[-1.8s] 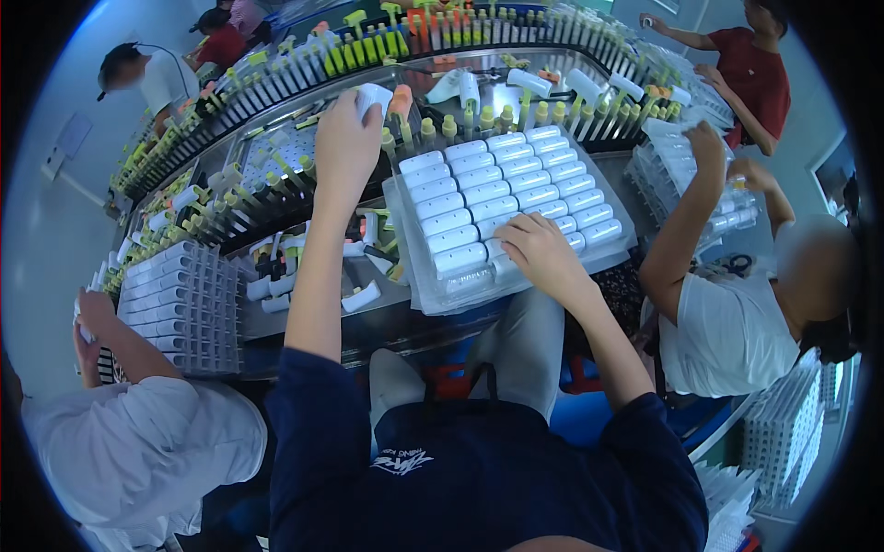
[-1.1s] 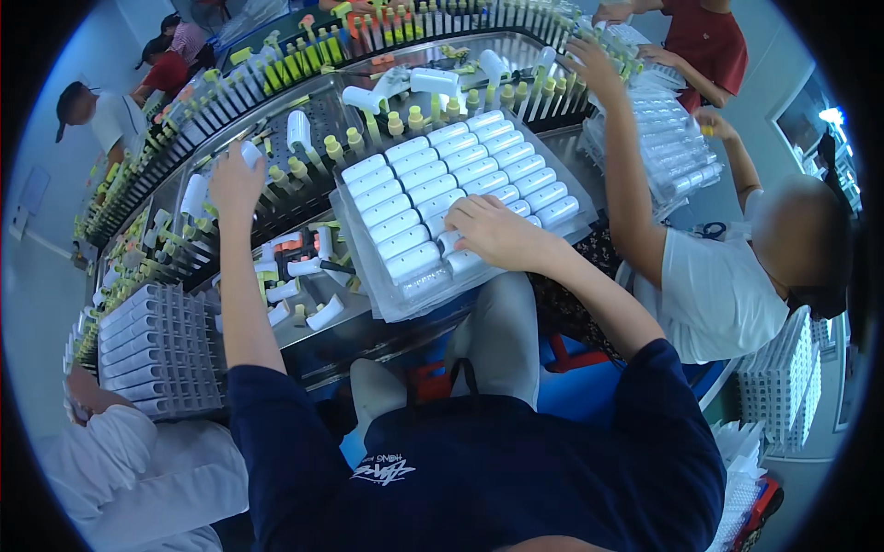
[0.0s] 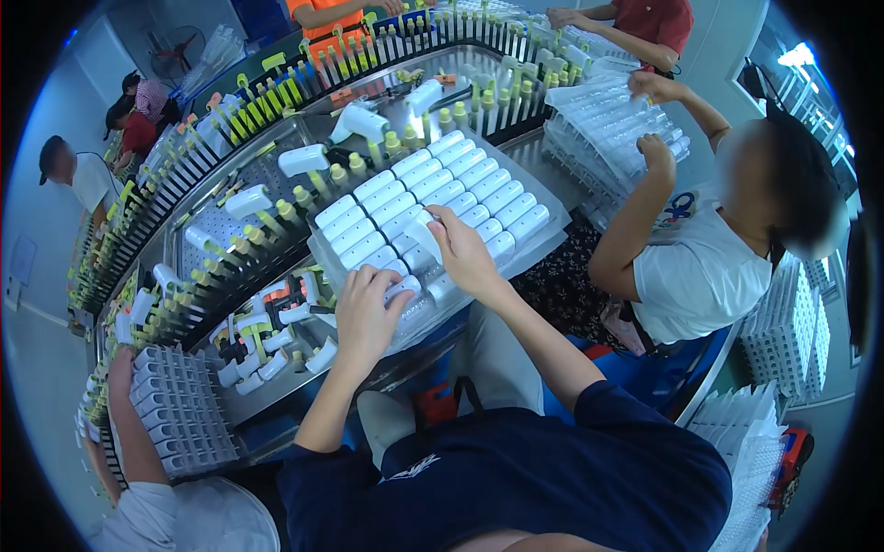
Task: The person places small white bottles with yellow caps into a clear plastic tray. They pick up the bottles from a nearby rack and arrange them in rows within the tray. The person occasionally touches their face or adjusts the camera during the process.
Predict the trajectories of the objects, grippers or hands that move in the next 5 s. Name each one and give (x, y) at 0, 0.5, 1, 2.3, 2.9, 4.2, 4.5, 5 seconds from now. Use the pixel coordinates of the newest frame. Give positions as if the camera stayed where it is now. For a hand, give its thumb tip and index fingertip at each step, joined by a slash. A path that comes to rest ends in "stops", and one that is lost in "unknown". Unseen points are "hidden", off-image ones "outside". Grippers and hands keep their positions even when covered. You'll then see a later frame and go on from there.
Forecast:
white plastic bottle: (427, 232) (443, 220) (487, 131) (240, 215) hidden hidden hidden hidden
white plastic bottle: (402, 290) (405, 289) (359, 230) (209, 230) hidden hidden hidden hidden
white plastic bottle: (392, 272) (392, 272) (392, 272) (392, 272) (393, 273) (242, 300) (277, 162) (320, 142)
white plastic bottle: (497, 249) (497, 249) (497, 249) hidden (438, 288) (231, 209) hidden hidden
white plastic bottle: hidden hidden hidden hidden hidden (460, 251) (460, 251) (506, 256)
left hand: (408, 296)/(396, 284) (411, 293)/(396, 284) (353, 213)/(347, 214) (224, 223)/(205, 217) (393, 284)/(383, 275) (234, 299)/(230, 275) (271, 147)/(274, 145) (331, 142)/(311, 138)
right hand: (431, 225)/(429, 209) (434, 220)/(442, 203) (476, 125)/(480, 123) (246, 232)/(231, 209) (450, 292)/(438, 281) (237, 225)/(231, 203) (276, 283)/(261, 261) (490, 248)/(487, 233)

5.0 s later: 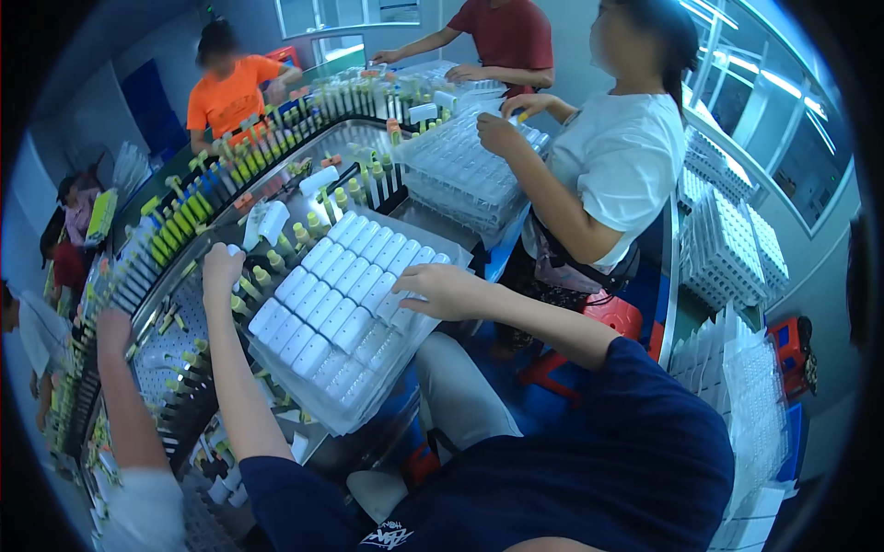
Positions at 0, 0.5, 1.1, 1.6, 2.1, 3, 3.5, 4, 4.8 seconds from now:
white plastic bottle: (402, 306) (383, 332) (266, 250) (195, 299) hidden hidden hidden hidden hidden
white plastic bottle: (312, 356) (312, 356) (312, 356) (312, 356) (312, 344) (288, 253) (256, 225) hidden hidden
white plastic bottle: (354, 330) (354, 330) (354, 330) (356, 328) (359, 327) (344, 322) (286, 198) (263, 243) hidden
left hand: (243, 252)/(225, 252) (272, 316)/(260, 309) (319, 349)/(309, 340) (319, 354)/(307, 337) (320, 350)/(309, 337) (283, 238)/(277, 235) (264, 227)/(248, 234) (249, 297)/(237, 283) (304, 348)/(292, 331)
right hand: (405, 306)/(398, 293) (413, 327)/(397, 316) (260, 229)/(277, 214) (210, 304)/(200, 280) (379, 325)/(372, 315) (357, 321)/(342, 305) (288, 199)/(289, 186) (283, 270)/(260, 265) (396, 316)/(381, 309)

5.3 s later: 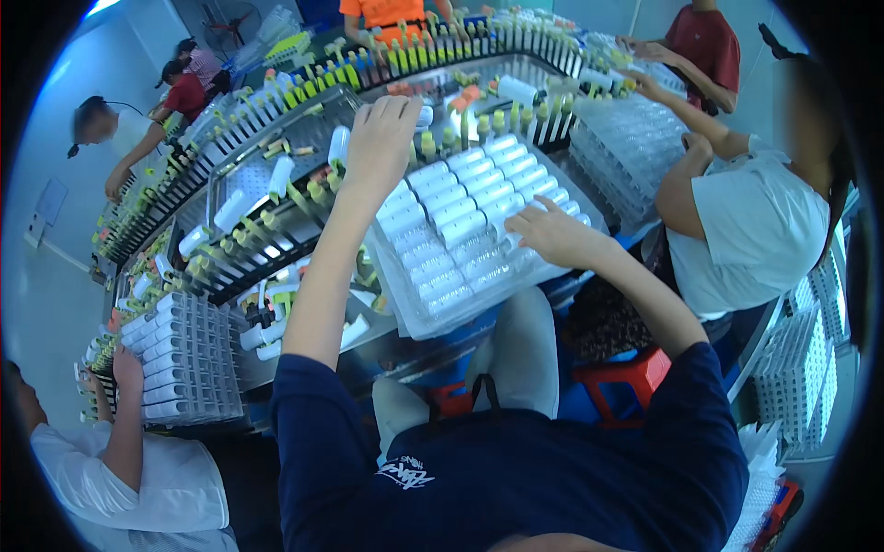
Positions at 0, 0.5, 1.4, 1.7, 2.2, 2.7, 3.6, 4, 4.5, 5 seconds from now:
white plastic bottle: (522, 232) (582, 245) (398, 122) (344, 147) (281, 178) (231, 193) hidden hidden hidden hidden
white plastic bottle: (402, 221) (402, 221) (402, 221) (405, 217) (410, 215) (414, 212) (429, 111) (377, 138) (296, 174) hidden
white plastic bottle: (463, 229) (463, 229) (463, 229) (463, 229) (463, 229) (463, 229) (461, 230) (459, 232) (462, 202) (496, 76)
white plastic bottle: (395, 204) (395, 204) (395, 204) (395, 204) (395, 204) (395, 204) (395, 204) (395, 204) (411, 200) (426, 207)
left hand: (404, 127)/(419, 103) (395, 126)/(405, 105) (378, 220)/(372, 208) (403, 228)/(400, 217) (403, 216)/(403, 205) (417, 220)/(413, 201) (433, 117)/(431, 102) (395, 134)/(377, 132) (425, 193)/(418, 177) (442, 199)/(432, 182)
right hand: (523, 244)/(514, 230) (591, 236)/(575, 219) (404, 133)/(392, 111) (341, 162)/(339, 138) (276, 194)/(286, 174) (246, 235)/(222, 194) (476, 248)/(474, 228) (465, 240)/(461, 221) (467, 211)/(465, 191) (489, 79)/(498, 62)

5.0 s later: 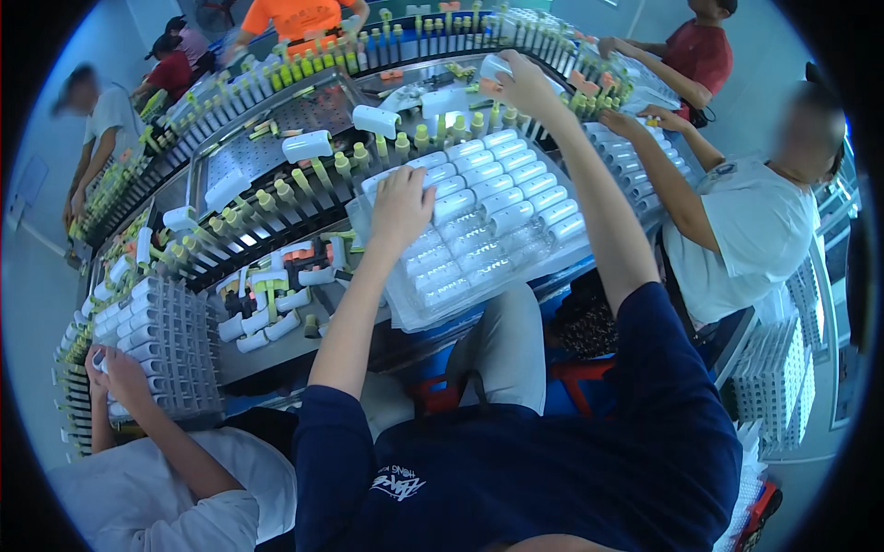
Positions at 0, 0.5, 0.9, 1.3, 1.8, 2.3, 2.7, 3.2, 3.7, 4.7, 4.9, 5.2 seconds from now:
white plastic bottle: (497, 69) (399, 101) (375, 117) hidden hidden hidden hidden hidden hidden hidden hidden hidden
white plastic bottle: (418, 197) (419, 196) (449, 198) (431, 125) (399, 101) hidden hidden hidden hidden hidden hidden hidden
white plastic bottle: (511, 218) (506, 214) (501, 211) (497, 208) (490, 213) (441, 98) (366, 124) hidden hidden hidden hidden hidden
white plastic bottle: hidden hidden hidden (438, 192) (438, 192) (438, 192) (393, 191) (394, 181) (462, 153) (377, 114) (339, 131) (339, 131)
white plastic bottle: hidden hidden hidden hidden hidden (495, 204) (491, 197) (487, 188) (483, 180) (481, 185) (484, 186) (480, 180)
left hand: (435, 189)/(425, 172) (436, 196)/(430, 184) (445, 206)/(442, 186) (435, 134)/(417, 121) (394, 111)/(374, 107) (354, 159)/(342, 136) (398, 198)/(391, 186) (395, 192)/(384, 173) (476, 156)/(453, 131) (391, 114)/(369, 108) (424, 135)/(411, 118) (440, 170)/(430, 163)
right hand: (490, 71)/(500, 55) (410, 119)/(400, 89) (399, 155)/(380, 126) (506, 225)/(499, 215) (495, 226)/(490, 215) (446, 109)/(440, 88) (364, 137)/(355, 113) (414, 184)/(401, 161) (470, 207)/(473, 189) (474, 203)/(474, 184) (477, 202)/(478, 183) (474, 193)/(481, 174)

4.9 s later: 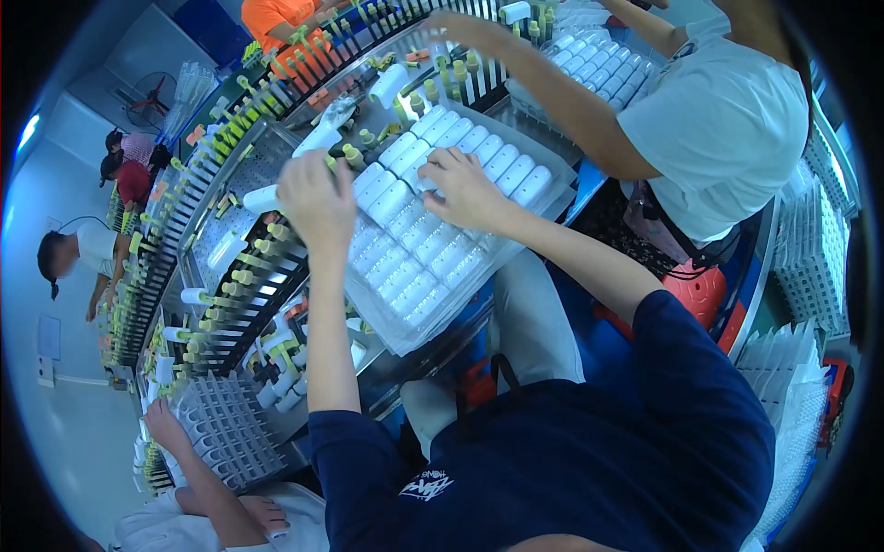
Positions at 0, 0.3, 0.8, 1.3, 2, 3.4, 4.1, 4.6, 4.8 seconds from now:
white plastic bottle: (430, 179) (422, 176) (390, 72) (312, 137) hidden hidden hidden hidden hidden
white plastic bottle: (389, 203) (385, 194) (391, 195) (385, 191) (380, 186) (265, 190) hidden hidden hidden
white plastic bottle: hidden hidden (452, 190) (452, 190) (439, 187) (444, 182) (447, 171) stops
left hand: (344, 160)/(324, 151) (383, 181)/(372, 177) (389, 183)/(375, 180) (390, 185)/(379, 178) (388, 183)/(373, 176) (279, 185)/(256, 182) outside unknown
right hand: (431, 197)/(425, 178) (423, 190)/(422, 169) (385, 81)/(381, 59) (322, 147)/(314, 129) (436, 205)/(433, 195) (436, 184)/(439, 176) (430, 173)/(440, 169) stops

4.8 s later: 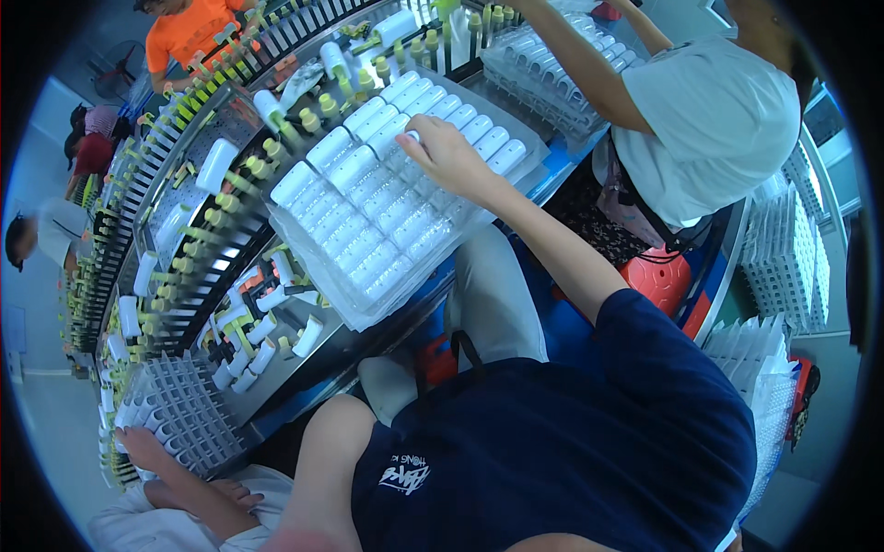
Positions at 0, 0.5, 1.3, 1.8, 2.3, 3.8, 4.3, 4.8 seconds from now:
white plastic bottle: (413, 139) (413, 134) (279, 102) (218, 159) hidden hidden hidden hidden
white plastic bottle: (293, 185) (293, 185) (293, 185) (297, 179) (300, 174) (222, 164) (198, 185) hidden
white plastic bottle: (352, 167) (352, 167) (352, 167) (350, 173) (348, 178) (350, 170) (348, 140) (377, 125)
right hand: (400, 139)/(412, 137) (398, 133)/(411, 135) (265, 116)/(268, 100) (235, 207)/(207, 177) (352, 193)/(338, 176) (353, 186)/(345, 160) (349, 155)/(352, 128) (369, 121)/(380, 108)

